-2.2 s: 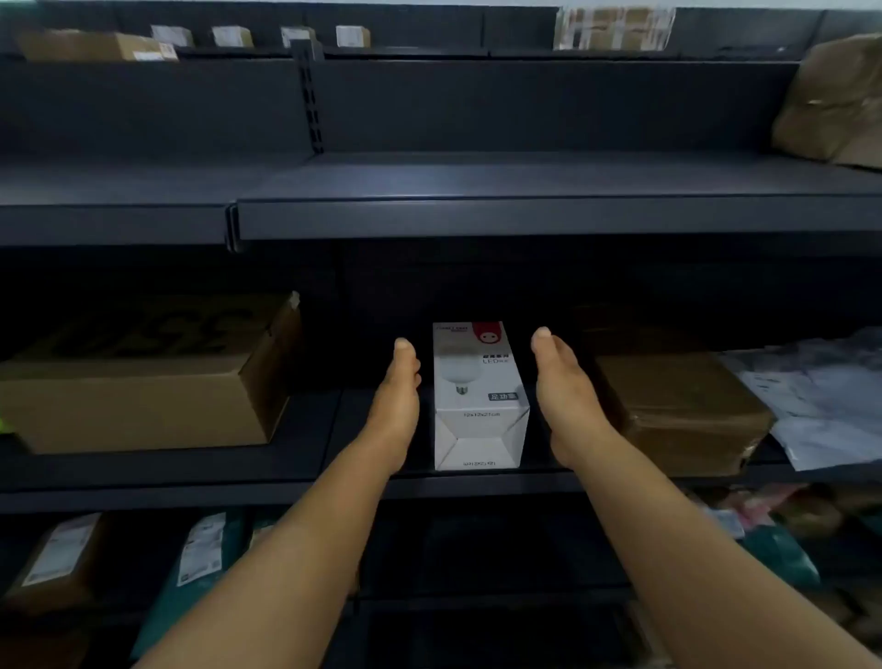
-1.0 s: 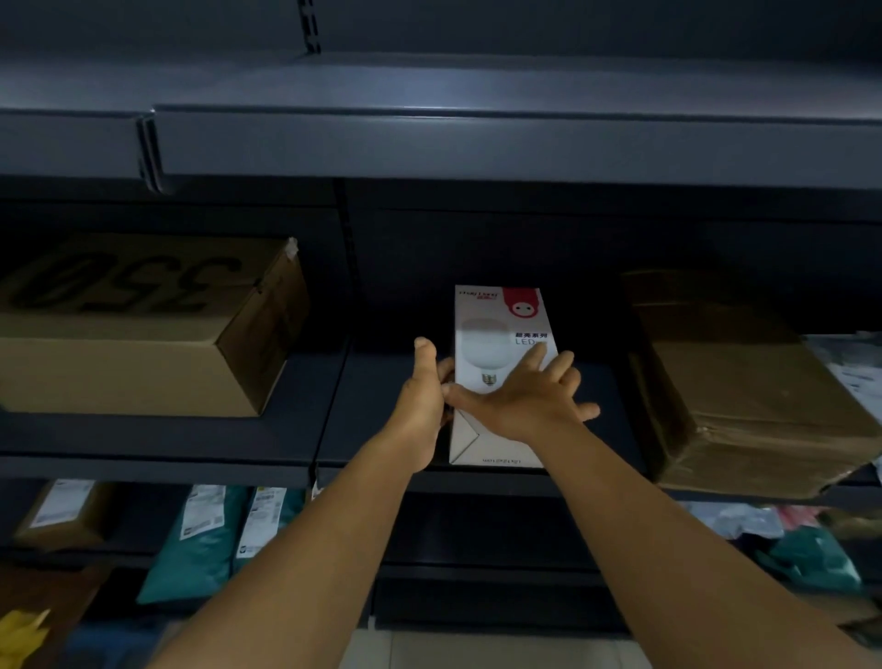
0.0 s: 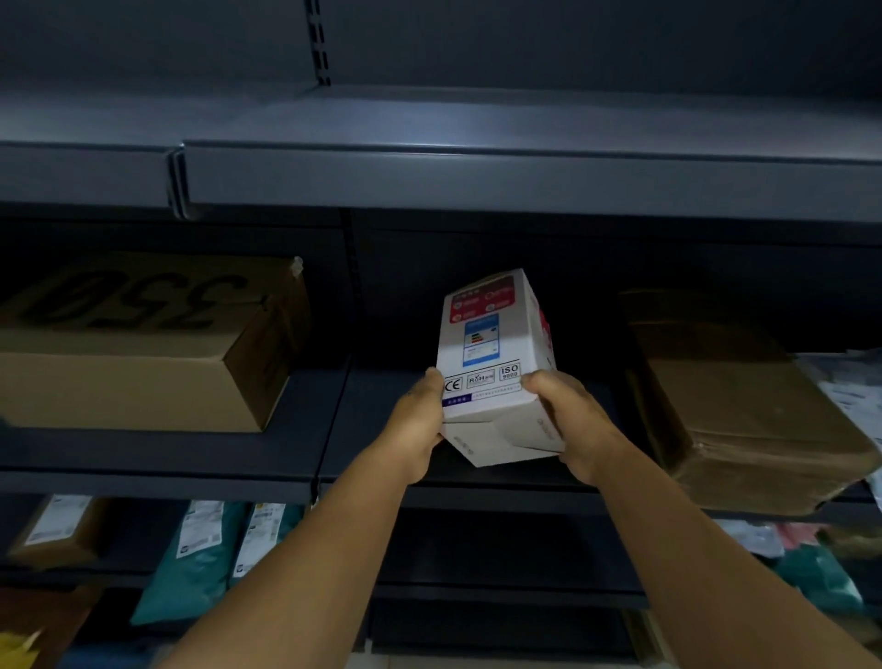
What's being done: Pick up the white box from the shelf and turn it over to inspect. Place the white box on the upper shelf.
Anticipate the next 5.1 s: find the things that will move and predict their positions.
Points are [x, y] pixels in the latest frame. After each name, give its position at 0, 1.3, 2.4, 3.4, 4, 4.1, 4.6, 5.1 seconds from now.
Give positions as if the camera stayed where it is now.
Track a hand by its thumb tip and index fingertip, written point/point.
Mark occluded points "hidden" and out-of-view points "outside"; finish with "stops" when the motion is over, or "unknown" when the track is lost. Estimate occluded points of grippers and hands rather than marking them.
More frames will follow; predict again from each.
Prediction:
white LED bulb box: [496, 367] [484, 372] [507, 387] [625, 446] outside outside outside outside
left hand: [441, 373]/[468, 389] [487, 364]/[436, 344] [474, 430]/[446, 364] [558, 407]/[554, 379] outside outside outside outside
right hand: [514, 379]/[524, 379] [538, 379]/[520, 386] [546, 388]/[542, 403] [688, 445]/[659, 430] outside outside outside unknown

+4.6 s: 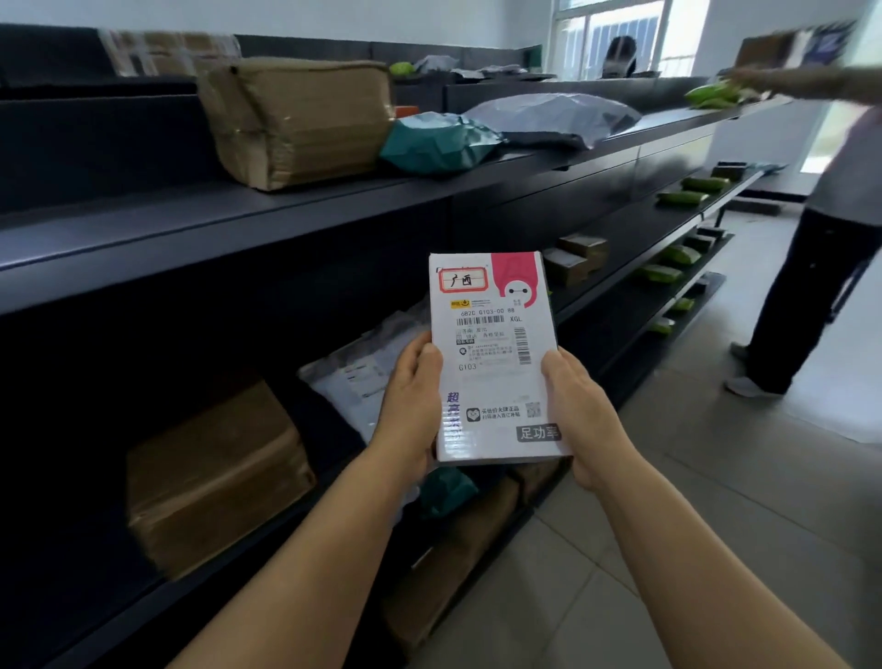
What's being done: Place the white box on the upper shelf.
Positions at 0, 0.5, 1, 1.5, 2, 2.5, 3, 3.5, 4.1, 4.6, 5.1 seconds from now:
white LED bulb box: [495, 357] [618, 282] [679, 223] [724, 183] [754, 115] [718, 73] [697, 60] [671, 83] [667, 94] [668, 94] [686, 86]
left hand: [437, 344]/[442, 328] [571, 264]/[594, 255] [633, 202]/[651, 188] [693, 167]/[695, 156] [728, 108]/[727, 92] [701, 65]/[696, 59] [707, 53]/[681, 46] [682, 58]/[660, 62] [678, 55]/[650, 77] [693, 50]/[649, 73] [689, 61]/[656, 70]
right hand: [545, 356]/[518, 359] [667, 278]/[642, 278] [716, 217]/[693, 218] [763, 179]/[752, 171] [792, 122]/[780, 102] [754, 65]/[741, 70] [731, 48]/[715, 55] [699, 51]/[682, 69] [692, 58]/[675, 85] [689, 58]/[671, 86] [719, 52]/[697, 57]

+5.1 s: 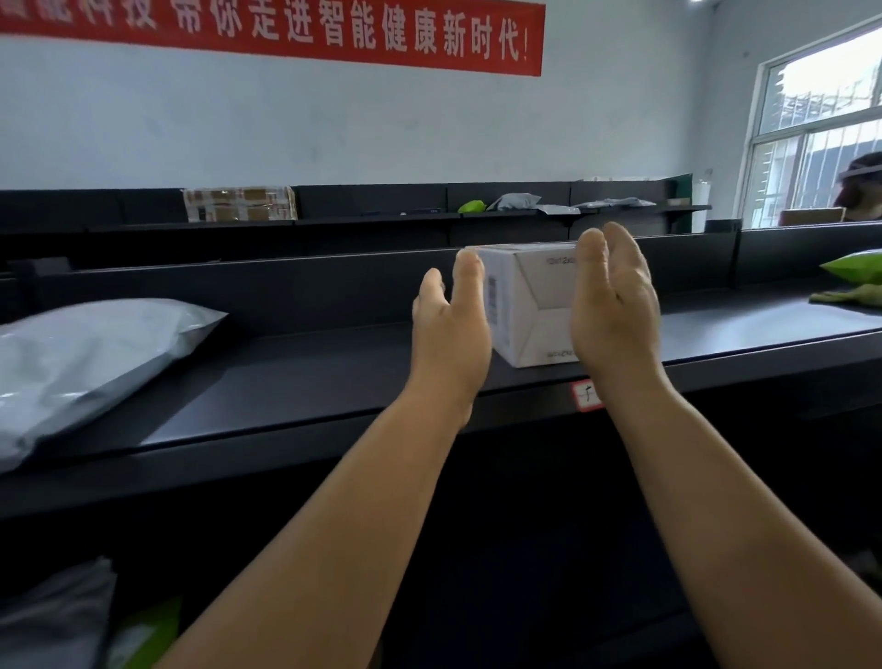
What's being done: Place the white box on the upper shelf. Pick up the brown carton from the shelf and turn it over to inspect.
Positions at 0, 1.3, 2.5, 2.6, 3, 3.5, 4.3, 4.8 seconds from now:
right hand: [593, 222]/[586, 228] outside unknown

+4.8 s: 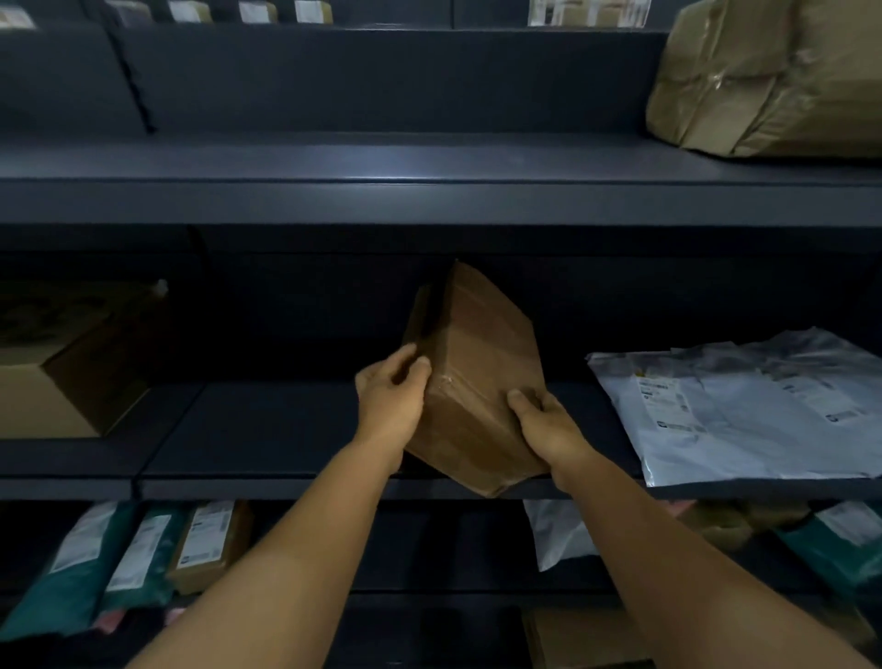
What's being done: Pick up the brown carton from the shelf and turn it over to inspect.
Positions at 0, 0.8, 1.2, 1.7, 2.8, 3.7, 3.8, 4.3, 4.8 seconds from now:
brown taped carton: [471, 382] [504, 385] [540, 376] [541, 379] [496, 379] [470, 382] [463, 387] [350, 406] [56, 461]
left hand: [424, 351]/[414, 340] [470, 328]/[456, 328] [491, 309]/[500, 319] [451, 361]/[446, 375] [473, 411]/[433, 401] [436, 402]/[403, 399] [415, 398]/[390, 398] [244, 442]/[278, 436] outside
right hand: [510, 386]/[532, 387] [504, 337]/[529, 329] [513, 339]/[579, 336] [578, 357]/[591, 362] [578, 435]/[555, 402] [543, 397]/[529, 399] [533, 390]/[518, 389] [418, 389]/[405, 393] [124, 429]/[116, 452]

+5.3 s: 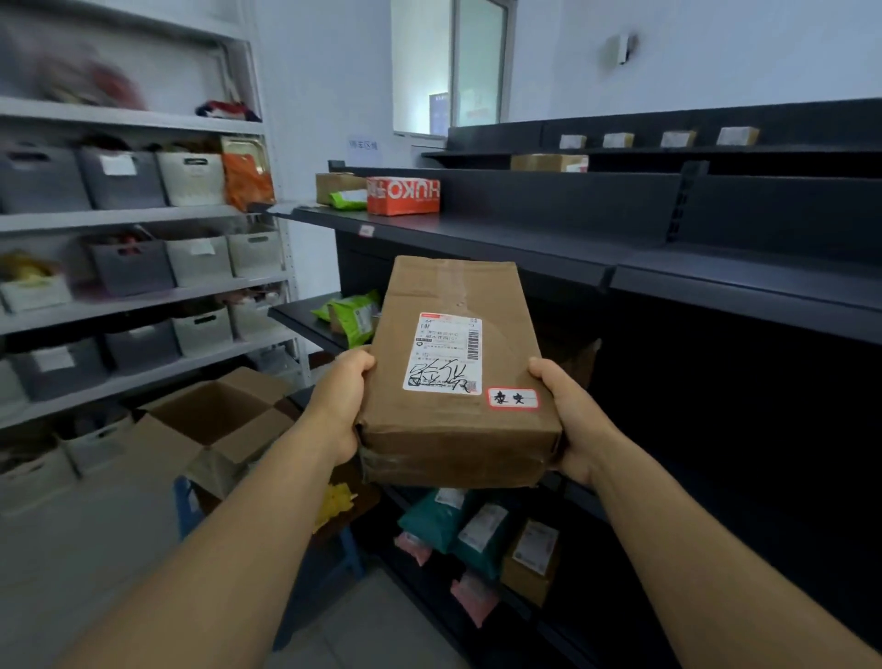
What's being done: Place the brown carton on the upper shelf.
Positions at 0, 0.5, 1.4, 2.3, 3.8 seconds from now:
brown taped carton: [458, 370] [361, 282] [398, 157] [408, 180] [377, 187]
left hand: [371, 359]/[398, 357] [286, 266]/[307, 269] [353, 131]/[364, 138] [364, 150]/[378, 159] [327, 137]/[348, 154]
right hand: [527, 360]/[505, 383] [414, 262]/[396, 285] [435, 141]/[428, 154] [431, 154]/[426, 165] [419, 131]/[422, 158]

